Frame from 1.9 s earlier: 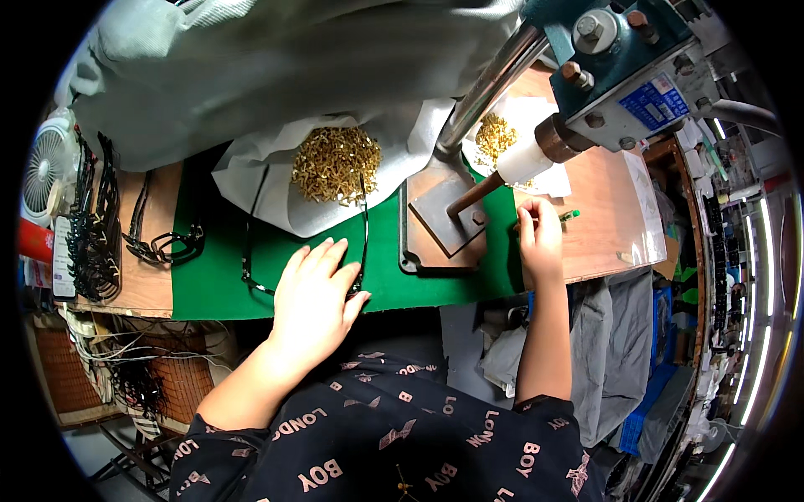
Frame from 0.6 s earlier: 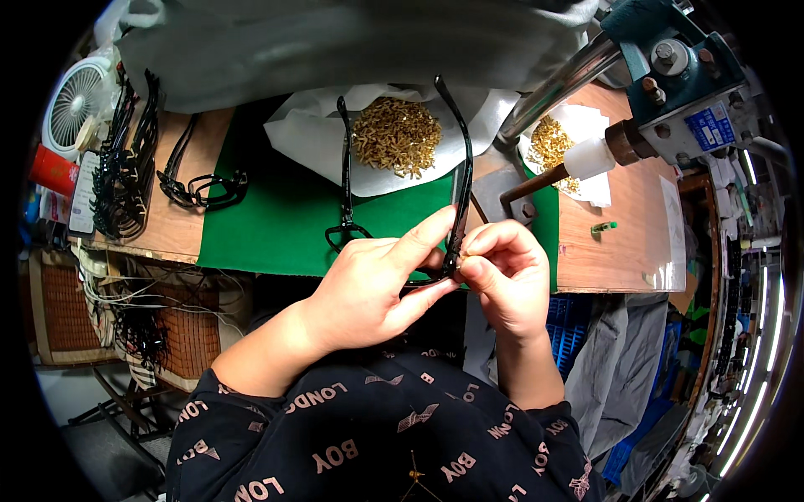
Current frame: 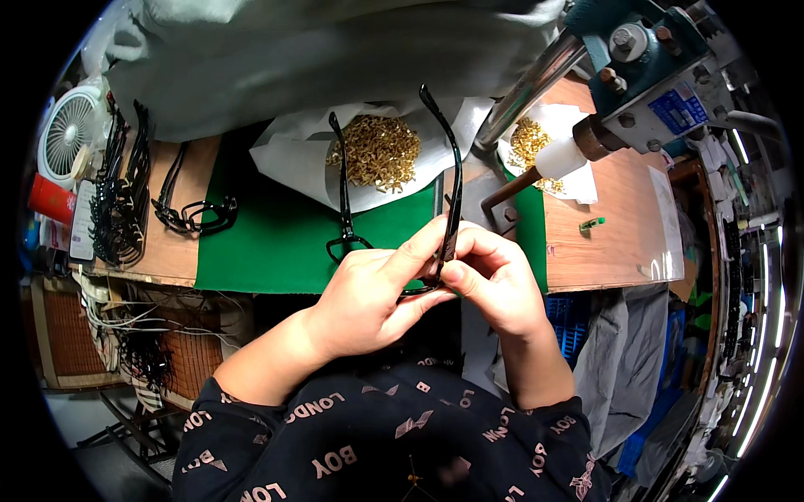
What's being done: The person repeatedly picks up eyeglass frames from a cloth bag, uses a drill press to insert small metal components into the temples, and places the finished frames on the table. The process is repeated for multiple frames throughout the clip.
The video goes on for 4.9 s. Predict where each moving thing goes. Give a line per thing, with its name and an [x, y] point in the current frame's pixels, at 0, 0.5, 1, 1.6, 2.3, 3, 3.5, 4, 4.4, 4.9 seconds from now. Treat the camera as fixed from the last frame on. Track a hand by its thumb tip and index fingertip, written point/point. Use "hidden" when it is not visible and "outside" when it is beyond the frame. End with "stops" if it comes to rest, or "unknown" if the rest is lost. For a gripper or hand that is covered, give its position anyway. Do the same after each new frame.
black eyeglass frame: [397, 223] [522, 156] [467, 163] hidden hidden hidden hidden hidden hidden hidden
black eyeglass frame: hidden hidden hidden hidden hidden hidden [288, 238] [279, 238] [337, 298] [405, 216]
left hand: [436, 294]/[448, 213] [586, 195]/[575, 137] [530, 213]/[507, 127] [208, 113]/[205, 89] unknown
right hand: [441, 269]/[452, 270] [755, 197]/[745, 168] [766, 249]/[772, 199] [612, 230]/[612, 213] [531, 247]/[530, 236] [404, 212]/[406, 196] [389, 215]/[395, 209] [381, 260]/[391, 254] [375, 269]/[387, 266] [444, 292]/[460, 280]

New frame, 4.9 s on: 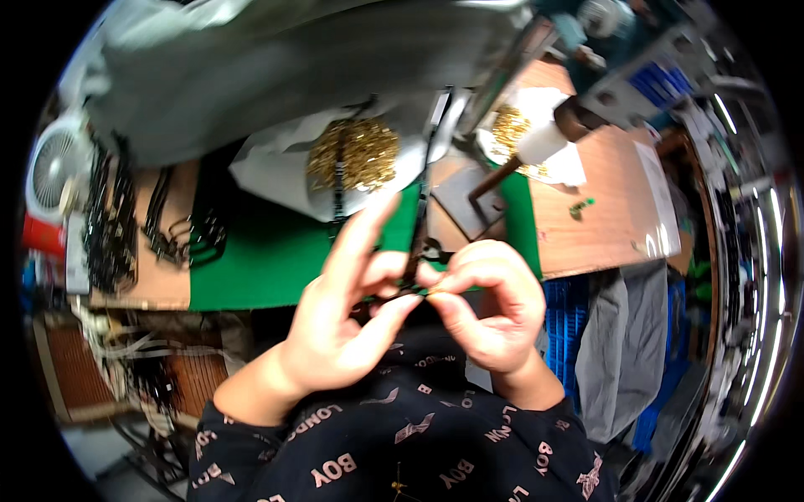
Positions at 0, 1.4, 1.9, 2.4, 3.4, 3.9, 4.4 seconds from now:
black eyeglass frame: [387, 220] [513, 126] [520, 134] [320, 248] [368, 253] [364, 240] [398, 232]
small gold metal component: hidden hidden hidden hidden [436, 258] [448, 272] [446, 292]
metal press lever: [734, 98] [734, 98] [730, 88] [721, 70] stops
left hand: [401, 303]/[386, 206] [573, 164]/[554, 100] [540, 150]/[535, 105] [300, 244]/[263, 201] [423, 301]/[410, 238] [430, 303]/[419, 232] [440, 315]/[454, 238]
right hand: [434, 293]/[448, 281] [649, 155]/[651, 134] unknown

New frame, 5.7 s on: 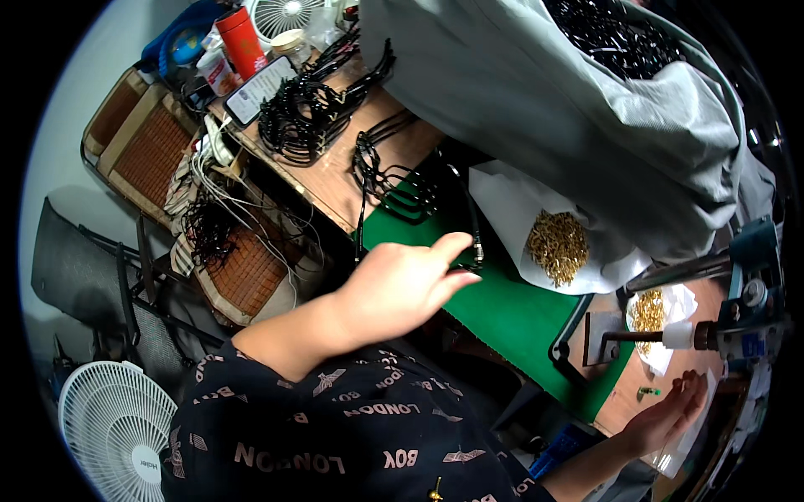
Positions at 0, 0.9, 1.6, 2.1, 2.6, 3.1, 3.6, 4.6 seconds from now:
black eyeglass frame: hidden hidden [477, 264] [433, 248] [508, 259] [539, 229] [535, 212] [557, 267]
small gold metal component: hidden hidden hidden hidden [565, 281] [564, 281] [569, 261] [560, 317]
left hand: [469, 280]/[460, 245] outside/[634, 11] [463, 166]/[474, 215] [421, 190]/[466, 188] [503, 329]/[535, 283] [555, 278]/[570, 249] [555, 259]/[568, 231] [560, 322]/[586, 292]
right hand: [688, 393]/[701, 376] [645, 416]/[655, 408] [593, 310]/[597, 299] [547, 273]/[562, 254] [575, 278]/[575, 271] [566, 286]/[569, 269] [574, 271]/[575, 262] [566, 325]/[574, 313]

